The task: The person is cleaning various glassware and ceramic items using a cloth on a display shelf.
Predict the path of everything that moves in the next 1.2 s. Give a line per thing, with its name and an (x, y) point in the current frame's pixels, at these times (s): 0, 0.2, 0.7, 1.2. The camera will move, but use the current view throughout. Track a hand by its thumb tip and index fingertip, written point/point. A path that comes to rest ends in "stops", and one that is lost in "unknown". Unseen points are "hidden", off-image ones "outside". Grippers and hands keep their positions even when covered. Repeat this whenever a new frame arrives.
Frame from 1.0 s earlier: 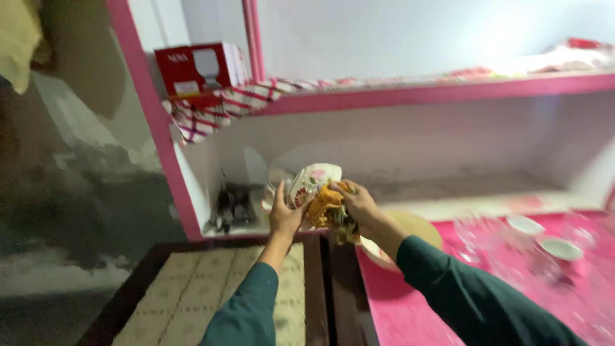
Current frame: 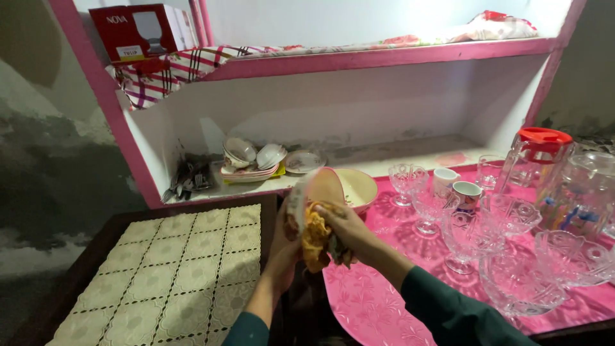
cream floral bowl with pink rim: (315, 194) (301, 211) (316, 224) (329, 225)
orange and green patterned cloth: (320, 237) (344, 208) (315, 213) (307, 235)
left hand: (310, 227)/(290, 198) (283, 224)/(288, 213) (287, 227)/(297, 223) (299, 232)/(305, 225)
right hand: (321, 211)/(311, 209) (356, 208)/(353, 189) (318, 228)/(314, 213) (307, 250)/(302, 226)

